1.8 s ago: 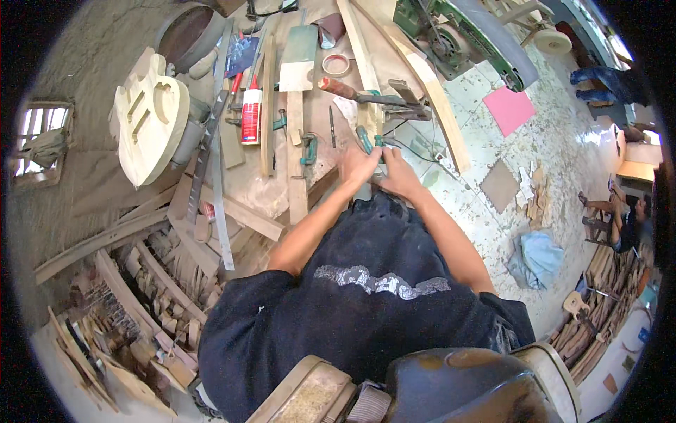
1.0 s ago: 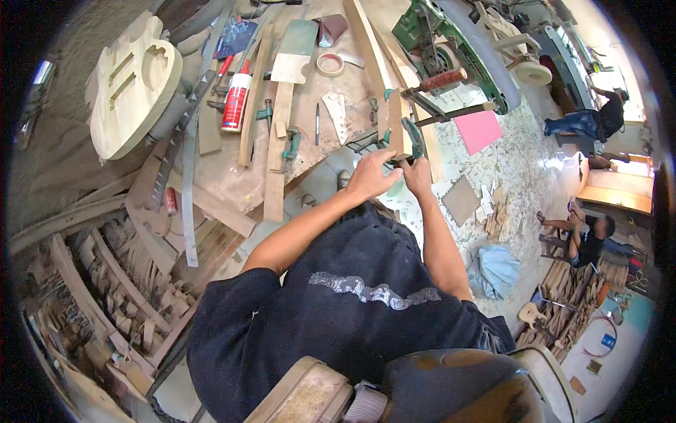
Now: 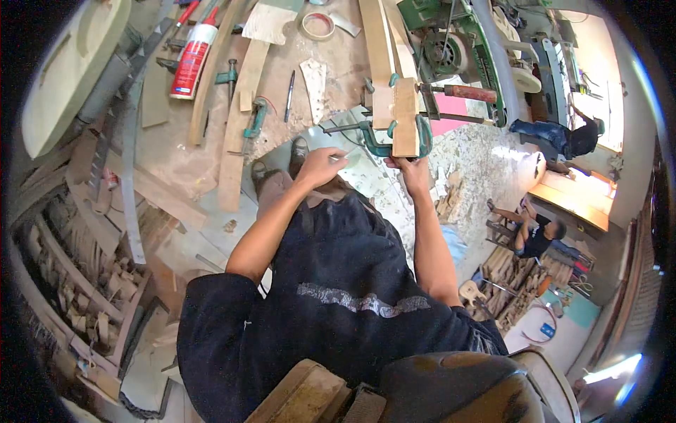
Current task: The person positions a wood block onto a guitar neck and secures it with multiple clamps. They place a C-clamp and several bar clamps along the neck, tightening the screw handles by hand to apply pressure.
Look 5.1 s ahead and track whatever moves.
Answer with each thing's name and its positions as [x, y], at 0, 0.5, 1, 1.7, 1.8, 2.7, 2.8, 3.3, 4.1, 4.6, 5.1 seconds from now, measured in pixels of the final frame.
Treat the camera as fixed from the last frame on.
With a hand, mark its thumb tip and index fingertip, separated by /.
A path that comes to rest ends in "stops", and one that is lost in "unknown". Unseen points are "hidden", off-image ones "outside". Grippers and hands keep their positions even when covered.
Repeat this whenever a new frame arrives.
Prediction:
wooden guitar neck with block and clamps attached: [387, 87] [395, 85] [390, 88] [376, 80] [377, 76] [354, 71] [343, 69] [311, 74] [353, 55] [353, 53] [354, 65]
left hand: [346, 161]/[343, 156] [320, 172]/[319, 169] [322, 141]/[331, 139] [306, 128]/[307, 138] [307, 130]/[305, 138] [347, 141]/[329, 119] [327, 138]/[311, 122] [304, 144]/[299, 142] [306, 134]/[324, 125] [314, 133]/[333, 124] [334, 137]/[351, 132]
right hand: [395, 154]/[394, 151] [406, 160]/[406, 155] [408, 159]/[407, 153] [386, 154]/[386, 147] [384, 152]/[386, 145] [343, 158]/[346, 141] [346, 159]/[348, 139] [335, 144]/[337, 129] [417, 114]/[411, 118] [433, 95]/[435, 107] [423, 113]/[418, 121]

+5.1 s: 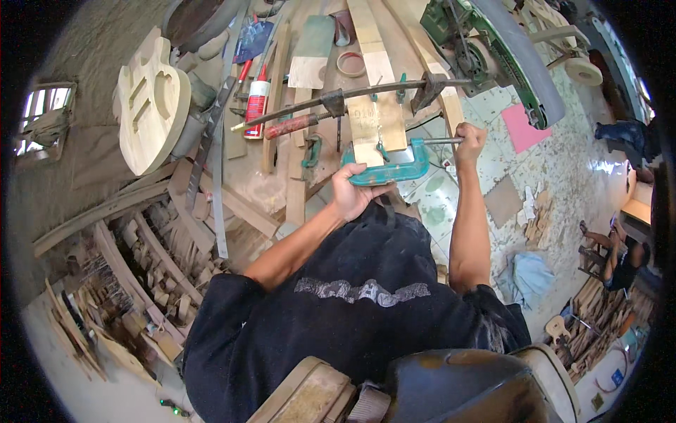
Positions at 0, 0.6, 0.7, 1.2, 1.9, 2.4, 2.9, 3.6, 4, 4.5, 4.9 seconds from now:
wooden guitar neck with block and clamps attached: [379, 95] [361, 95] [358, 92] [368, 99] [369, 99] [360, 103] [383, 103] [396, 104] [405, 107] [394, 107] [378, 105]
left hand: [361, 163]/[382, 156] [332, 162]/[350, 155] [329, 158]/[346, 154] [357, 168]/[357, 168] [360, 157]/[357, 157] [283, 173]/[293, 169] [282, 183]/[290, 177] [287, 183]/[295, 180] [294, 179]/[301, 176] [307, 167]/[313, 164] [328, 148]/[332, 141]
right hand: [463, 128]/[461, 137] [431, 139]/[429, 153] [418, 142]/[413, 150] [425, 166]/[421, 166] [403, 135]/[439, 105] [407, 102]/[413, 117] [466, 103]/[464, 119] [490, 113]/[486, 124] [496, 118]/[495, 129] [488, 115]/[486, 128] [443, 111]/[443, 128]

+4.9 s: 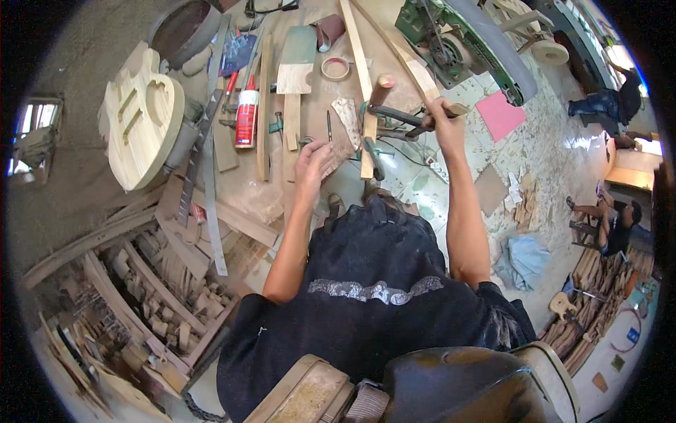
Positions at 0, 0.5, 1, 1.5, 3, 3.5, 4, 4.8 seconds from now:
wooden guitar neck with block and clamps attached: [368, 100] [366, 94] [356, 97] [356, 94] [548, 283] [593, 270] [612, 212] [624, 156]
left hand: [324, 146]/[325, 141] [335, 92]/[335, 102] [337, 102]/[337, 112] [331, 118]/[334, 129] [418, 223]/[411, 219] [369, 245]/[363, 245] [457, 170]/[449, 173] [525, 95]/[518, 96]
right hand: [428, 98]/[430, 114] [411, 112]/[392, 117] [342, 92]/[350, 98] [342, 80]/[354, 82] [567, 300]/[568, 279] [601, 291]/[604, 261] [615, 219]/[610, 201] [632, 161]/[627, 152]

